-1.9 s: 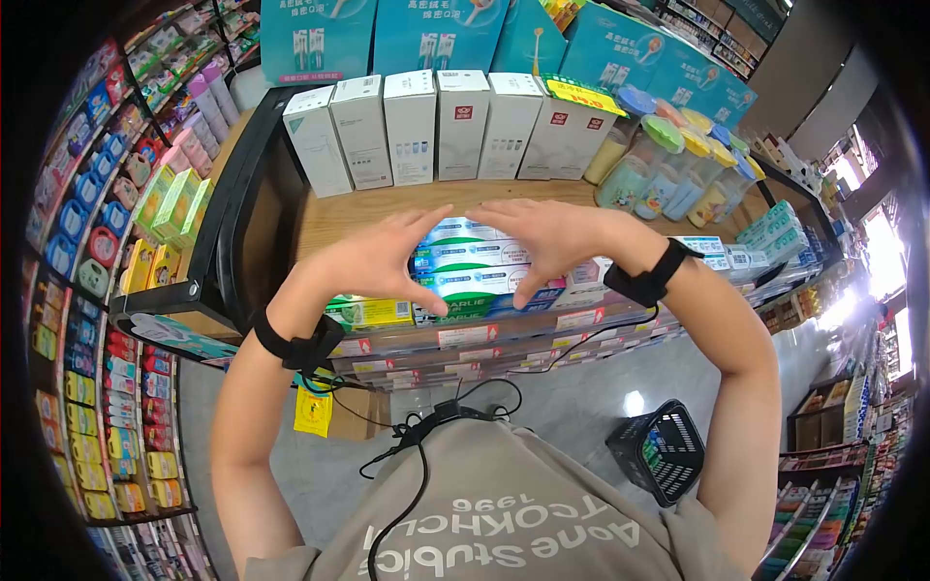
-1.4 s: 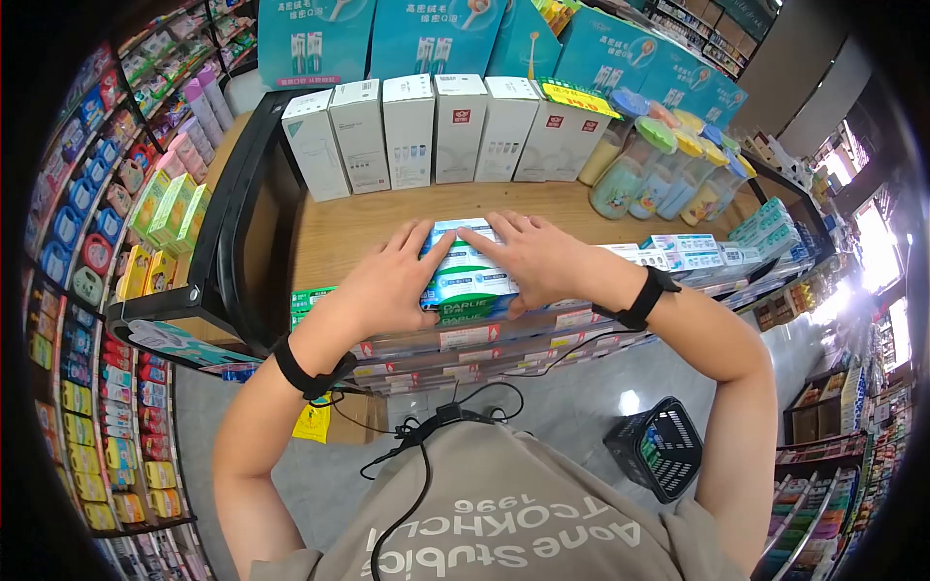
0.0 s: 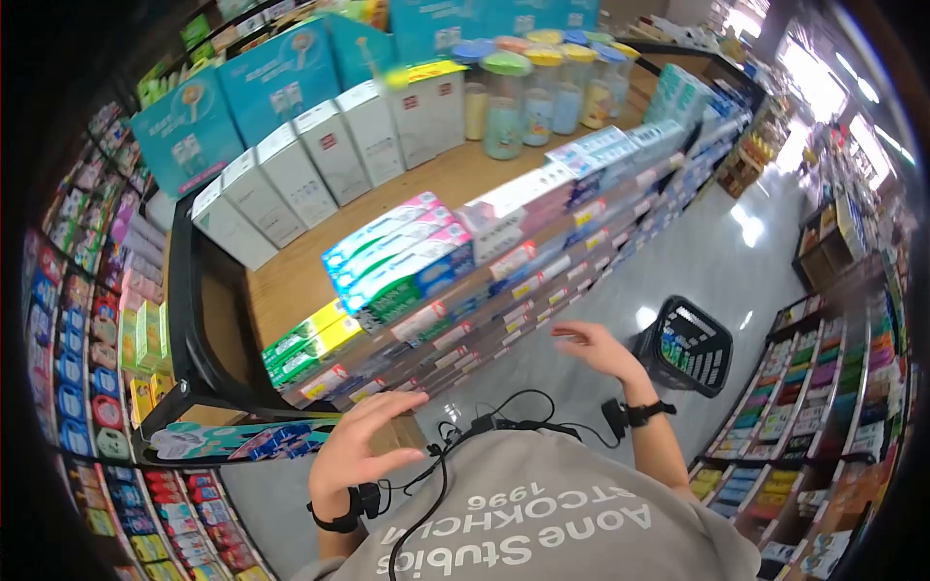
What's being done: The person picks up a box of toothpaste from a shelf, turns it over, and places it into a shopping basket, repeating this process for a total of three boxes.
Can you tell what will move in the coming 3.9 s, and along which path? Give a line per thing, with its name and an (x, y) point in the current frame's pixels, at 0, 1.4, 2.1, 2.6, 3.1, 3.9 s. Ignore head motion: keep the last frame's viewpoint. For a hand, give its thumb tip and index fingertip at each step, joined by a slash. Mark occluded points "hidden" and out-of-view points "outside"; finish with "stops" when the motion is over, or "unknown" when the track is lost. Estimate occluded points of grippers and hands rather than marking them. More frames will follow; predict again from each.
green and blue Darlie toothpaste box: hidden (645, 345) (645, 345) (645, 345) (648, 344) (715, 335)
left hand: (423, 460)/(420, 400) (756, 296)/(756, 287) (687, 313)/(678, 311) (665, 324)/(653, 314) (667, 325)/(659, 315) (687, 302)/(680, 302)
right hand: (560, 349)/(554, 327) (744, 393)/(741, 392) (718, 353)/(717, 357) (665, 346)/(660, 341) (648, 352)/(643, 350) (717, 342)/(715, 331)

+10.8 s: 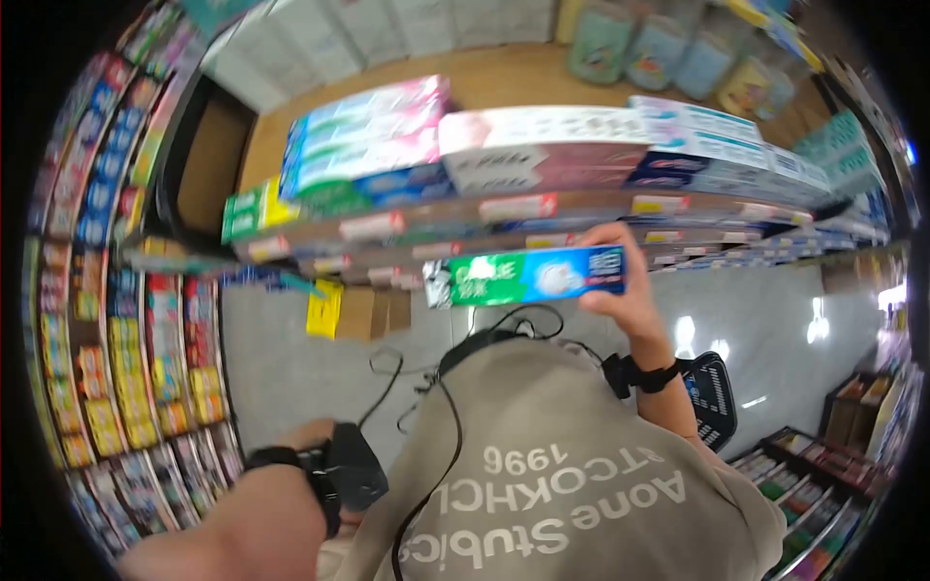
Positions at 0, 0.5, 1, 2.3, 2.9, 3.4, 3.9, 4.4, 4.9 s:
green and blue Darlie toothpaste box: (525, 276) (456, 309) (425, 313) (378, 331) (354, 318) (356, 301) (359, 285) (325, 333) (333, 353)
right hand: (574, 302)/(589, 245) (516, 338)/(530, 265) (475, 350)/(498, 282) (418, 362)/(445, 292) (386, 354)/(398, 287) unknown

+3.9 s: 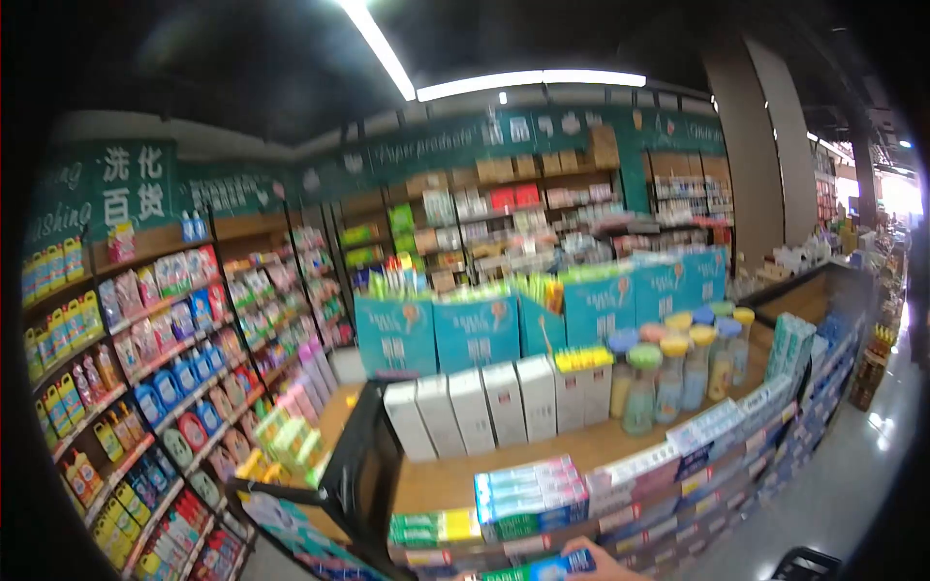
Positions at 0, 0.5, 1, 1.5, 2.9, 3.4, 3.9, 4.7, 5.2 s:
green and blue Darlie toothpaste box: (535, 569) outside outside outside outside outside outside outside outside
left hand: outside/(469, 578) outside outside outside outside outside outside outside outside
right hand: outside/(565, 556) outside/(555, 571) outside/(581, 563) outside/(573, 579) outside/(632, 570) outside/(623, 575) outside/(610, 580) outside/(615, 568) outside/(620, 575)

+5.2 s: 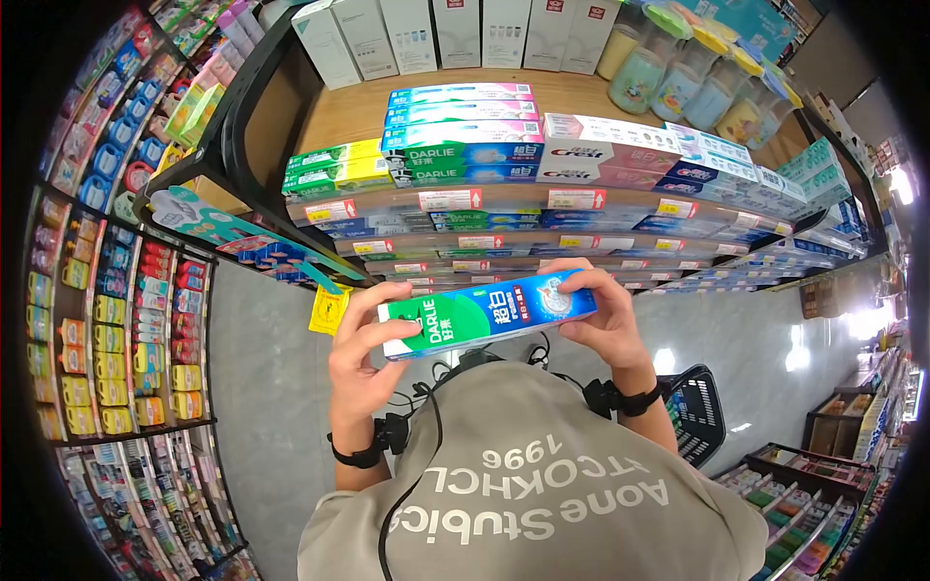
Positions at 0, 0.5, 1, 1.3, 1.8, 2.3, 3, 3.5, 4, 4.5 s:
green and blue Darlie toothpaste box: (488, 312) (490, 307) (479, 312) (483, 315) (486, 293) (496, 310) (584, 259) (572, 23) (467, 49) (465, 74)
left hand: (414, 348)/(417, 326) (416, 334)/(419, 304) (445, 338)/(418, 283) (477, 346)/(450, 278) (419, 329)/(401, 280) (443, 340)/(437, 302) (497, 287)/(485, 211) (456, 38)/outside (400, 59)/(407, 35) (407, 86)/(405, 70)
right hand: (559, 336)/(560, 292) (561, 333)/(562, 284) (518, 333)/(511, 290) (515, 334)/(506, 293) (540, 319)/(553, 266) (527, 336)/(546, 280) (645, 285)/(654, 235) (661, 68)/(656, 30) (530, 63)/(532, 42) (521, 85)/(521, 66)

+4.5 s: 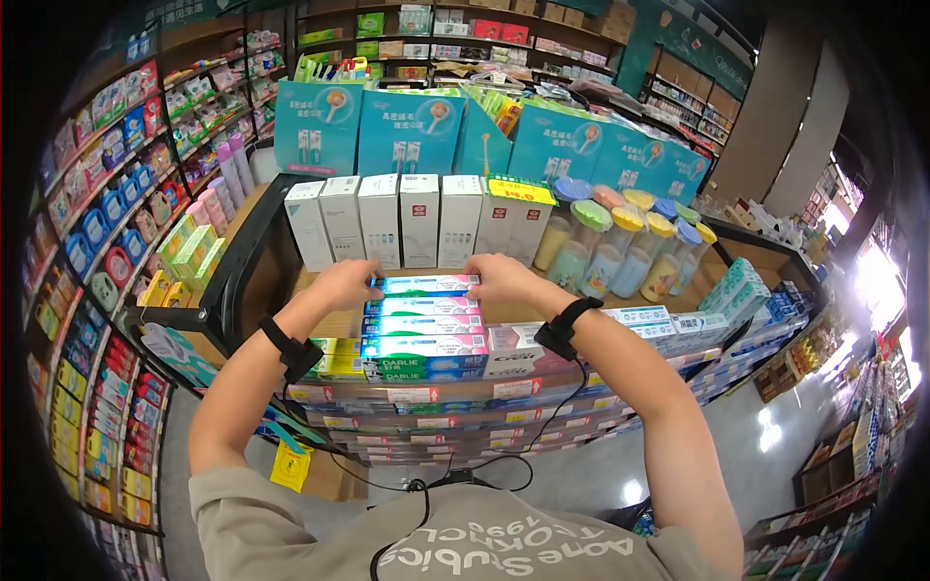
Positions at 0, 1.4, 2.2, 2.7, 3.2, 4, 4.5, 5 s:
left hand: (379, 294)/(377, 277) (381, 388)/(392, 384) (574, 521)/(573, 521) (613, 553)/(609, 556) (727, 576)/(722, 576) (760, 542)/(761, 539) (723, 497)/(720, 496) (662, 504)/(662, 489)
right hand: (470, 296)/(470, 276) (630, 402)/(611, 378) outside outside outside outside outside (670, 546)/(668, 549)

